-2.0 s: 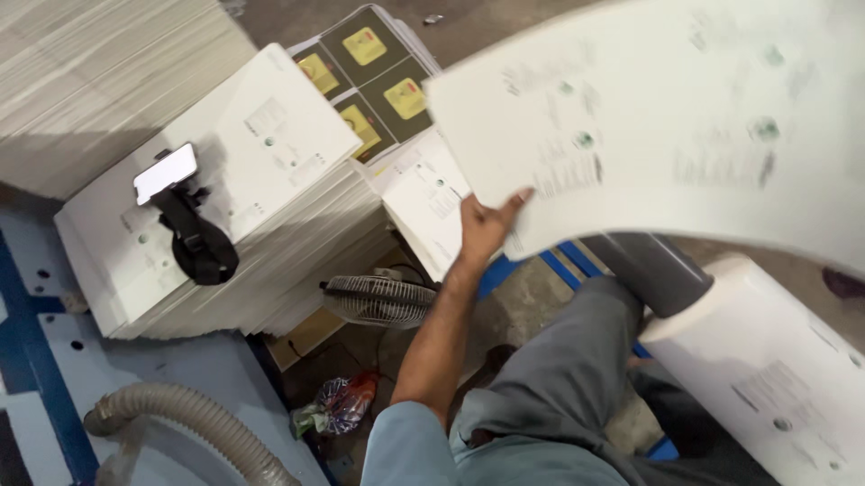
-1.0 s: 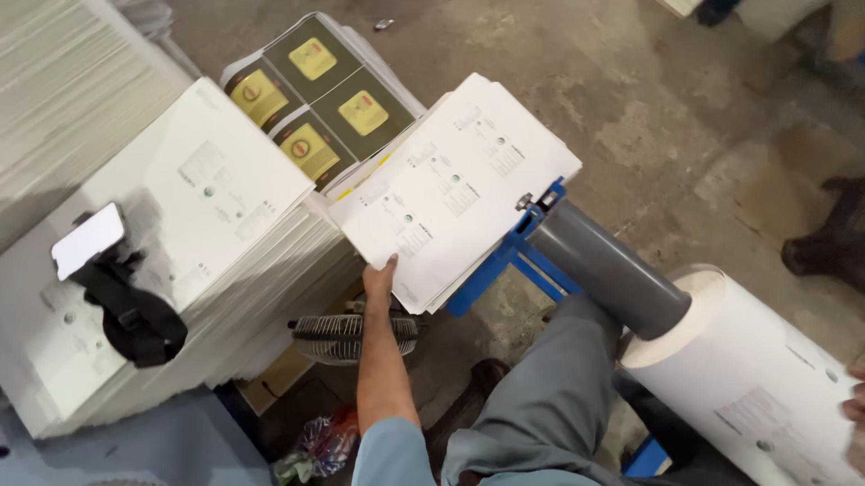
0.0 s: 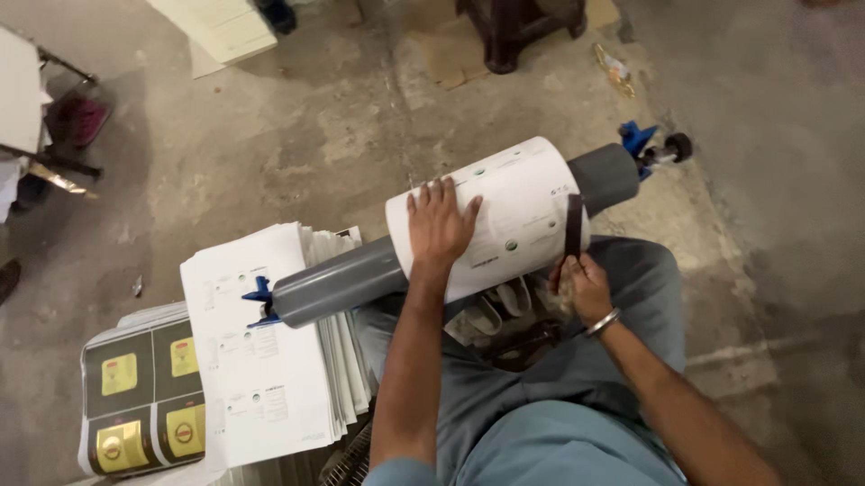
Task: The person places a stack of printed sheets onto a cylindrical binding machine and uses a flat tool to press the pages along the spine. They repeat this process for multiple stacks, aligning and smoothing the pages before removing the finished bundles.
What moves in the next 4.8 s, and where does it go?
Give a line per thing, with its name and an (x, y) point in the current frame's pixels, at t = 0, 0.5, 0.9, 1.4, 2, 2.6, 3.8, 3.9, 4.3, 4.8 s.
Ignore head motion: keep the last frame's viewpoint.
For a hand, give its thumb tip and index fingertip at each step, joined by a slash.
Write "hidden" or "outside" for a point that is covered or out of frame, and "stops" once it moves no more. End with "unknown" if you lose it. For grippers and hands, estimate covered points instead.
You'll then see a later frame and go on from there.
roll of white printed paper: (487, 219) (527, 207) (527, 224) (523, 222) (516, 218) (521, 212) (522, 226) (522, 226) (522, 226) (532, 219)
flat dark blade tool: (573, 240) (624, 267) (625, 280) (597, 267) (576, 287) (560, 255) (485, 250) (512, 251) (603, 244) (596, 232)
left hand: (479, 199)/(446, 175) (519, 268)/(507, 217) (514, 291)/(512, 212) (508, 285)/(519, 254) (508, 301)/(513, 285) (530, 275)/(511, 217) (503, 205)/(493, 206) (507, 210)/(496, 209) (525, 236)/(500, 195) (498, 177)/(494, 178)
right hand: (571, 256)/(560, 269) (623, 292)/(608, 276) (621, 308)/(613, 287) (598, 302)/(600, 277) (583, 314)/(574, 300) (580, 272)/(570, 257) (507, 265)/(491, 242) (535, 265)/(523, 243) (616, 263)/(614, 242) (612, 268)/(613, 242)

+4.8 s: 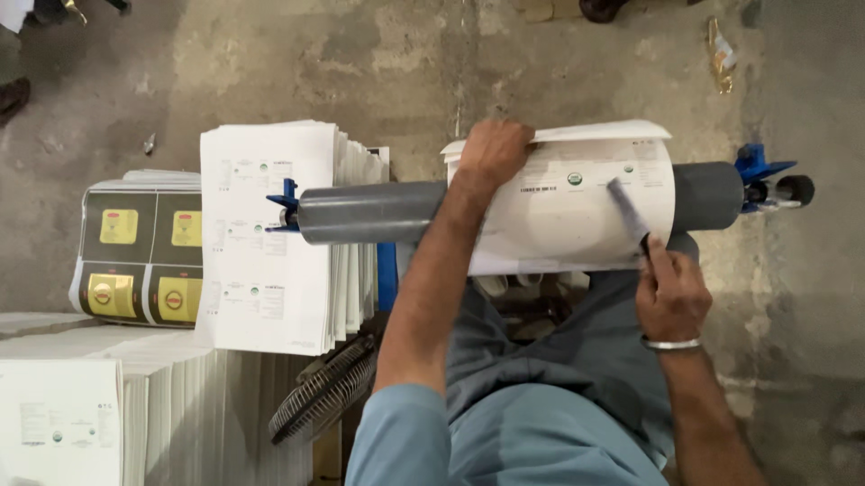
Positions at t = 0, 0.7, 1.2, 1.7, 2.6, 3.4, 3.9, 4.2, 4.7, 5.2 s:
roll of white printed paper: (565, 200) (565, 211) (565, 214) (564, 204) (566, 210) (562, 207) (565, 207) (565, 215) (561, 232) (559, 216)
flat dark blade tool: (632, 221) (485, 235) (597, 225) (628, 222) (490, 236) (628, 216) (528, 243) (490, 255) (582, 246) (622, 231)
curved bundle of white printed sheets: (561, 134) (561, 151) (557, 163) (556, 138) (559, 153) (558, 149) (569, 152) (567, 161) (564, 177) (561, 152)
left hand: (530, 146)/(525, 146) (539, 168)/(526, 166) (551, 211)/(528, 179) (525, 147)/(526, 149) (530, 174)/(527, 176) (522, 165)/(523, 160) (529, 171)/(521, 174) (533, 184)/(528, 187) (543, 223)/(529, 188) (522, 168)/(523, 163)
right hand: (642, 262)/(650, 235) (509, 252)/(493, 226) (620, 248)/(615, 228) (643, 259)/(651, 236) (513, 256)/(498, 232) (645, 255)/(654, 234) (558, 270)/(552, 242) (510, 269)/(501, 249) (596, 265)/(598, 250) (643, 267)/(652, 245)

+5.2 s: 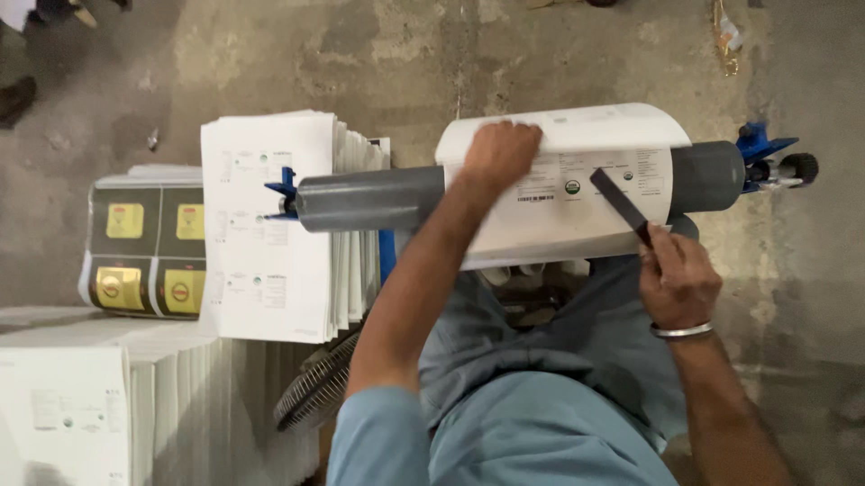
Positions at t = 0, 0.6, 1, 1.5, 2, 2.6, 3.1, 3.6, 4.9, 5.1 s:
flat dark blade tool: (624, 209) (509, 223) (532, 217) (647, 191) (591, 222) (485, 216) (635, 191) (614, 203) (651, 195) (634, 184)
left hand: (523, 147)/(525, 142) (534, 144)/(530, 147) (530, 162)/(526, 164) (539, 166)/(529, 151) (521, 140)/(523, 141) (528, 145)/(528, 145) (543, 182)/(525, 152) (524, 130)/(525, 134) (533, 174)/(525, 150) (523, 141)/(526, 139)
right hand: (645, 246)/(654, 223) (531, 249)/(525, 220) (560, 239)/(554, 214) (665, 222)/(673, 203) (614, 251)/(622, 232) (504, 231)/(496, 208) (653, 217)/(656, 198) (636, 239)/(642, 216) (664, 217)/(672, 201) (654, 220)/(663, 203)

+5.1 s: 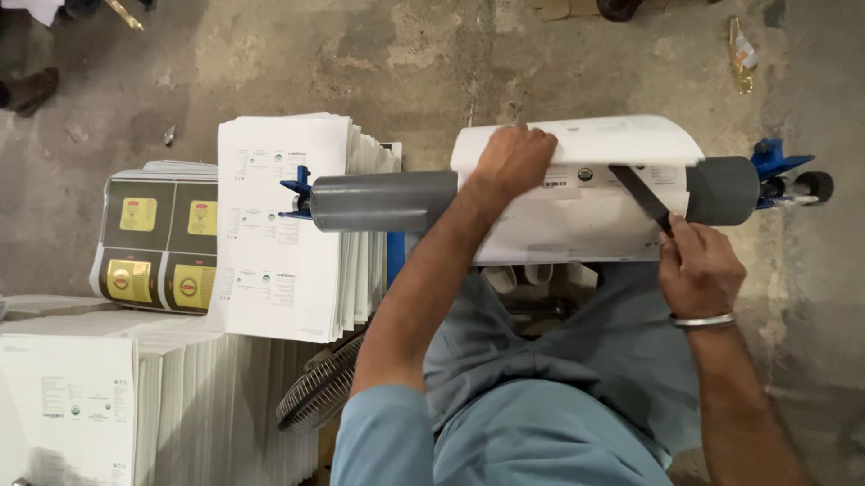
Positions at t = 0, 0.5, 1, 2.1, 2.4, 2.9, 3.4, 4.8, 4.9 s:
roll of white printed paper: (574, 200) (573, 207) (578, 202) (569, 204) (576, 204) (578, 200) (578, 200) (572, 225) (569, 227)
flat dark blade tool: (646, 200) (569, 238) (509, 222) (572, 229) (513, 236) (579, 213) (673, 194) (633, 286) (634, 305)
curved bundle of white printed sheets: (577, 142) (583, 152) (580, 148) (571, 143) (582, 147) (582, 144) (582, 141) (580, 166) (577, 165)
left hand: (536, 154)/(539, 153) (537, 172)/(535, 170) (540, 173)/(538, 168) (532, 157)/(531, 160) (543, 162)/(542, 161) (543, 165)/(539, 165) (538, 172)/(533, 169) (539, 202)/(535, 190) (546, 218)/(537, 183)
right hand: (666, 236)/(676, 219) (594, 265)/(596, 241) (535, 243)/(525, 219) (599, 259)/(601, 235) (538, 253)/(533, 232) (616, 245)/(611, 224) (700, 214)/(708, 218) (664, 289)/(684, 282) (660, 311)/(681, 302)

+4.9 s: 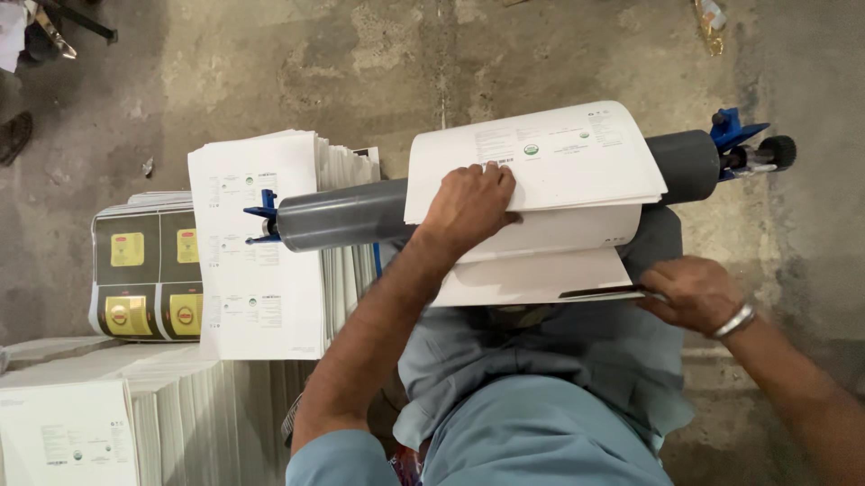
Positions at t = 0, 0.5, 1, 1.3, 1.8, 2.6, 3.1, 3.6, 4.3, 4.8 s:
roll of white printed paper: (531, 224) (530, 195) (539, 198) (542, 191) (537, 200) (534, 197) (543, 199) (530, 203) (529, 227) (528, 196)
flat dark blade tool: (611, 292) (626, 244) (480, 236) (456, 223) (620, 181) (508, 234) (476, 228) (656, 179) (602, 272) (675, 247)
curved bundle of white printed sheets: (532, 161) (523, 134) (542, 139) (532, 135) (528, 142) (541, 141) (535, 144) (527, 142) (528, 161) (521, 141)
left hand: (508, 218)/(496, 183) (487, 157)/(488, 153) (499, 164)/(495, 161) (492, 153)/(494, 153) (508, 177)/(494, 152) (495, 162)/(494, 163) (492, 163)/(493, 163) (483, 171)/(482, 169) (504, 210)/(498, 169) (485, 160)/(488, 148)
right hand: (637, 296)/(656, 285) (649, 289)/(642, 261) (515, 259)/(497, 232) (482, 236)/(464, 212) (637, 208)/(638, 186) (542, 260)/(532, 233) (502, 241)/(495, 226) (674, 186)/(678, 188) (636, 279)/(655, 272) (676, 282)/(670, 264)

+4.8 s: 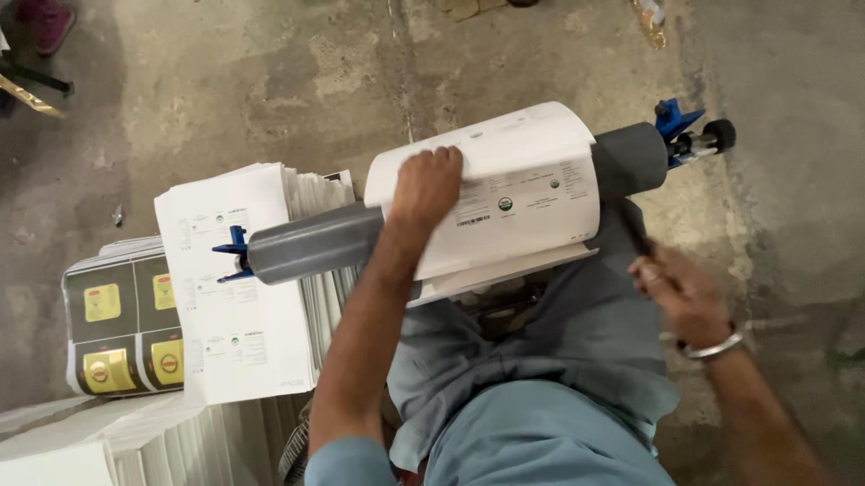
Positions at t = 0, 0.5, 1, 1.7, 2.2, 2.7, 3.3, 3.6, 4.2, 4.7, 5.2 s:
roll of white printed paper: (493, 203) (500, 205) (498, 212) (498, 212) (498, 212) (490, 206) (494, 202) (499, 205) (504, 220) (506, 204) (498, 206)
flat dark blade tool: (638, 236) (459, 251) (468, 239) (468, 231) (500, 222) (555, 199) (468, 244) (430, 254) (561, 215) (539, 223) (481, 247)
curved bundle of white printed sheets: (480, 150) (495, 148) (488, 160) (491, 152) (486, 156) (486, 149) (493, 146) (489, 153) (487, 167) (484, 145) (492, 149)
left hand: (447, 172)/(449, 160) (457, 173)/(454, 175) (457, 187)/(458, 183) (475, 198)/(456, 181) (480, 204)/(454, 181) (454, 173)/(453, 160) (457, 170)/(453, 170) (455, 181)/(455, 179) (494, 215)/(462, 167) (452, 159)/(458, 161) (451, 173)/(454, 174)
right hand: (643, 270)/(635, 253) (499, 272)/(481, 245) (495, 248)/(477, 228) (495, 257)/(485, 227) (523, 252)/(520, 223) (574, 228)/(573, 200) (506, 267)/(490, 243) (453, 264)/(438, 246) (582, 232)/(586, 219) (567, 248)/(567, 228) (518, 269)/(500, 242)

